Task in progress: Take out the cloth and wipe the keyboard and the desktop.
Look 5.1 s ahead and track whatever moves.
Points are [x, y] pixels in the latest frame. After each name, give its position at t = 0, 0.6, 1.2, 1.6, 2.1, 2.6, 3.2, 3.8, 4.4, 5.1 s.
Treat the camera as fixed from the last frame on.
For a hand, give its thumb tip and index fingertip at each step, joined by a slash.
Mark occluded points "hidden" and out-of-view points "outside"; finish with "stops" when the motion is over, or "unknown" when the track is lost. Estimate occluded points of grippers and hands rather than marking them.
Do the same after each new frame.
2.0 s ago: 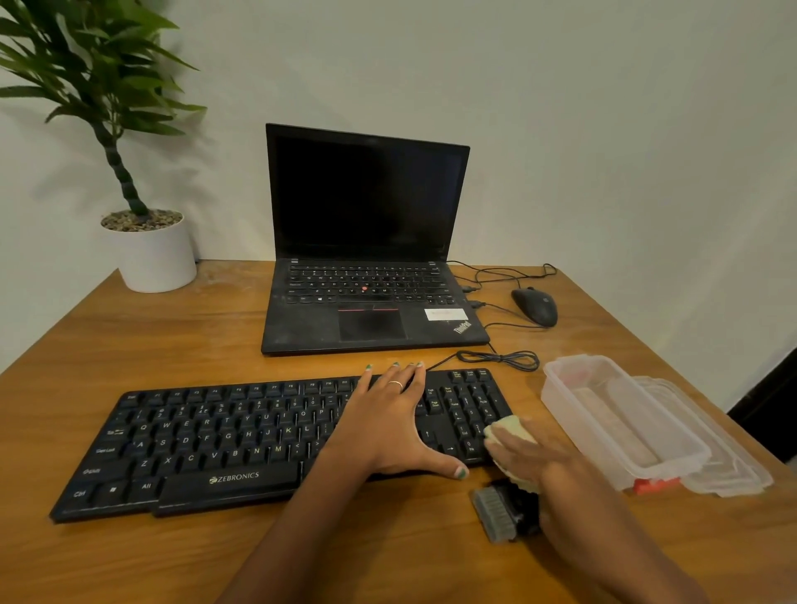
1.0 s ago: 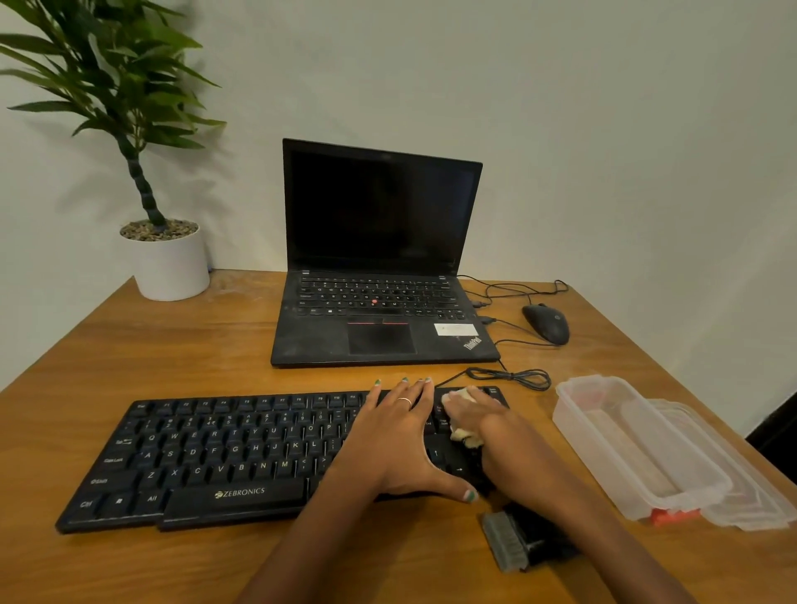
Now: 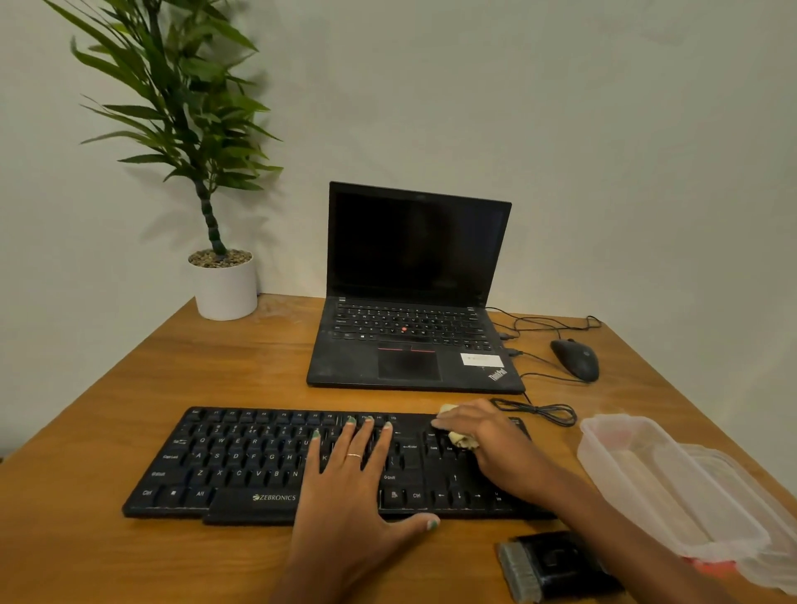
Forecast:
pale yellow cloth: [458, 428] [460, 429] [480, 427] [417, 435] [482, 420] [493, 477] [473, 454] [482, 474] [516, 487] [478, 432]
left hand: [444, 514]/[392, 407] [443, 511]/[391, 409] [442, 510]/[388, 410] [441, 505]/[375, 402] [445, 511]/[379, 406] [444, 511]/[382, 405] stops
right hand: [471, 430]/[427, 404] [466, 433]/[429, 411] [500, 425]/[453, 408] [425, 428]/[385, 407] [505, 415]/[459, 395] [500, 471]/[470, 459] [450, 463]/[451, 417] [494, 500]/[457, 459] [434, 494]/[408, 459] [490, 446]/[461, 400]

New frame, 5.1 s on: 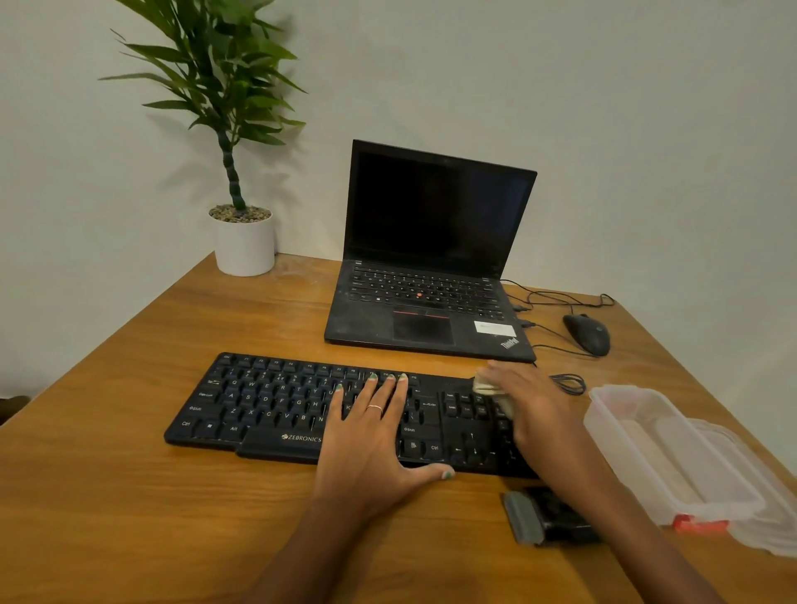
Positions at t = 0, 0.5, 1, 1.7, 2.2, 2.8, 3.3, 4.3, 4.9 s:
pale yellow cloth: [492, 391] [457, 422] [472, 409] [499, 443] [544, 489] [482, 399] [492, 445] [445, 457] [478, 464]
left hand: [455, 464]/[405, 363] [455, 462]/[406, 364] [455, 460]/[405, 364] [455, 462]/[404, 365] [456, 463]/[405, 367] [445, 462]/[396, 369] [428, 465]/[379, 375] [419, 449]/[380, 376] [421, 451]/[380, 376]
right hand: [502, 405]/[477, 360] [471, 433]/[443, 386] [472, 421]/[464, 376] [493, 516]/[488, 455] [476, 498]/[453, 455] [498, 413]/[482, 367] [444, 449]/[412, 397] [404, 531]/[396, 463] [389, 492]/[387, 433]

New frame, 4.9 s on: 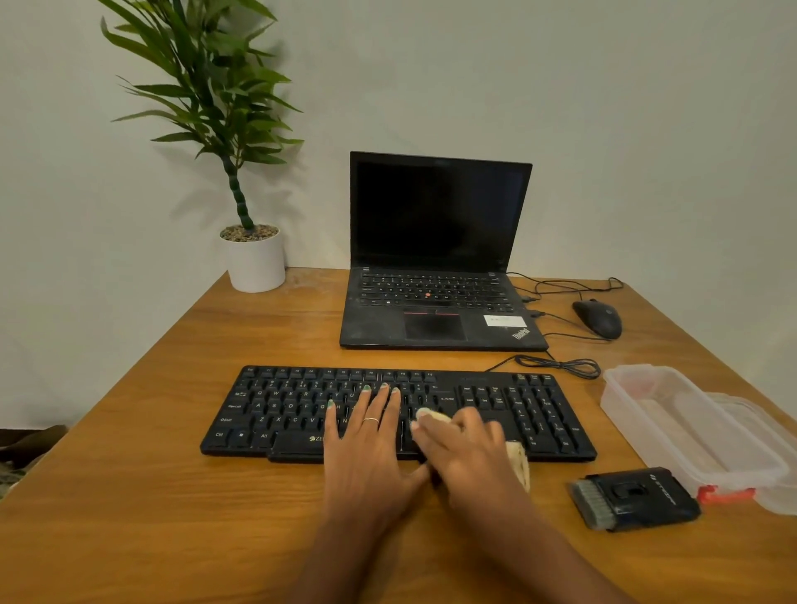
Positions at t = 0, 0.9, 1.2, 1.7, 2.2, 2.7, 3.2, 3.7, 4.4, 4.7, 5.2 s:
pale yellow cloth: [498, 451] [444, 401] [445, 395] [494, 430] [446, 388] [455, 405] [453, 402] [457, 454] [437, 420] [424, 424] [469, 464]
left hand: [442, 443]/[396, 374] [450, 445]/[395, 372] [450, 447]/[395, 373] [446, 446]/[395, 375] [449, 454]/[396, 376] [428, 451]/[379, 371] [394, 453]/[348, 383] [388, 450]/[348, 387] [394, 461]/[360, 412] stops
right hand: [415, 484]/[408, 428] [456, 404]/[439, 364] [449, 402]/[433, 367] [413, 417]/[401, 380] [435, 394]/[428, 370] [439, 429]/[422, 384] [452, 423]/[428, 378] [397, 488]/[372, 465] [453, 448]/[415, 409] [438, 458]/[408, 432] [405, 474]/[381, 455]

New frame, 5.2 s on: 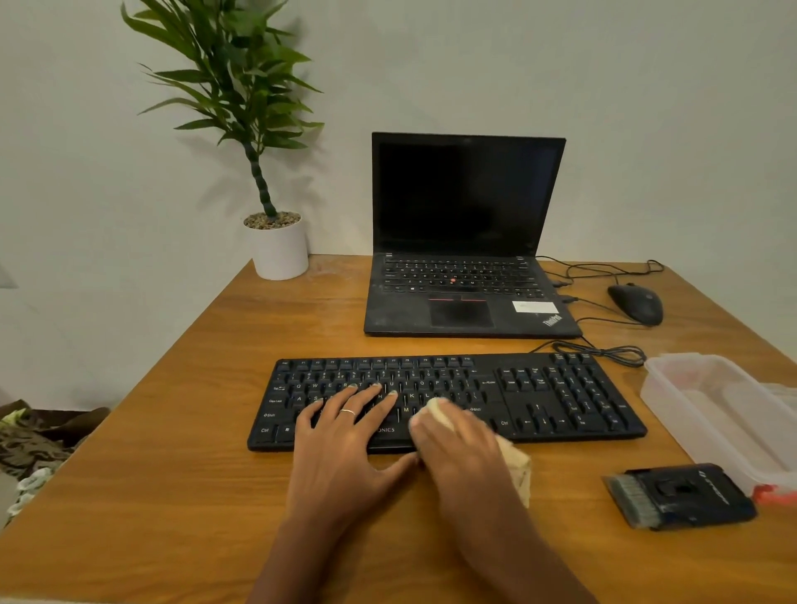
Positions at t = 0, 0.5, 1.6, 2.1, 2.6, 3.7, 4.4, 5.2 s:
pale yellow cloth: [501, 456] [465, 384] [499, 416] [515, 402] [518, 391] [486, 411] [503, 443] [435, 389]
left hand: [419, 447]/[389, 400] [419, 449]/[391, 401] [419, 451]/[393, 406] [425, 454]/[403, 403] [423, 453]/[404, 377] [426, 449]/[371, 363] [350, 395]/[297, 368] [357, 406]/[320, 374]
right hand: [434, 465]/[409, 444] [457, 409]/[447, 357] [420, 418]/[402, 372] [440, 381]/[425, 345] [445, 370]/[425, 338] [405, 416]/[383, 370] [440, 490]/[421, 444] [432, 494]/[411, 425]

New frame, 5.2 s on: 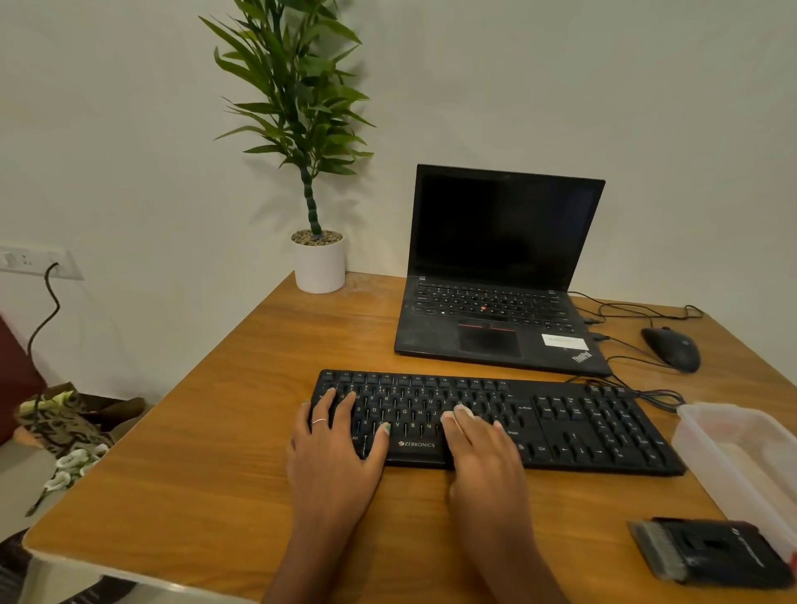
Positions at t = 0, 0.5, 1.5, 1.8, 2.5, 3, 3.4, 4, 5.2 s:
pale yellow cloth: [461, 412] [479, 490] [454, 396] [456, 393] [451, 365] [443, 390] [431, 394] [474, 399] [467, 399]
left hand: [384, 420]/[351, 386] [377, 420]/[351, 388] [382, 417]/[358, 374] [380, 428]/[371, 378] [397, 426]/[387, 378] [400, 425]/[388, 395] [402, 425]/[388, 392] stops
right hand: [449, 517]/[434, 445] [407, 490]/[389, 456] [461, 437]/[439, 388] [460, 457]/[442, 404] [457, 396]/[437, 370] [450, 399]/[431, 363] [455, 402]/[417, 369] [449, 403]/[411, 373] [447, 404]/[407, 367]

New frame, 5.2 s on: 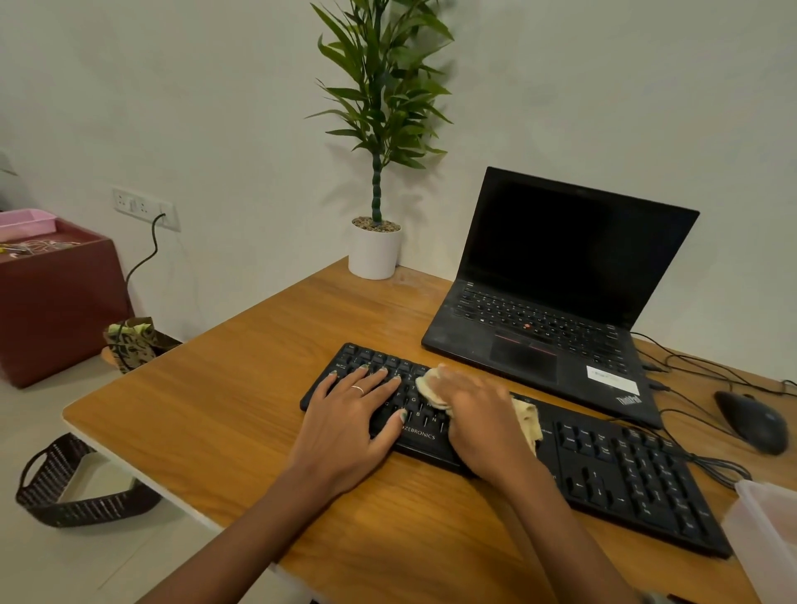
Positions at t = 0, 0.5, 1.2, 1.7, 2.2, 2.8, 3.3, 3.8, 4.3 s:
pale yellow cloth: [479, 403] [446, 390] [471, 414] [398, 411] [461, 432] [410, 373] [430, 374] [409, 382] [419, 371]
left hand: [402, 409]/[401, 371] [382, 394]/[382, 360] [357, 381]/[366, 356] [334, 378]/[358, 352] [332, 374]/[357, 352] [335, 371]/[357, 352] [341, 369]/[357, 352] [341, 369]/[355, 352] [343, 369]/[350, 347]
right hand: [457, 403]/[425, 356] [460, 407]/[432, 365] [456, 412]/[422, 366] [419, 419]/[378, 375] [403, 421]/[360, 378] [429, 386]/[395, 351] [454, 385]/[425, 350] [431, 398]/[393, 358] [438, 385]/[411, 346]

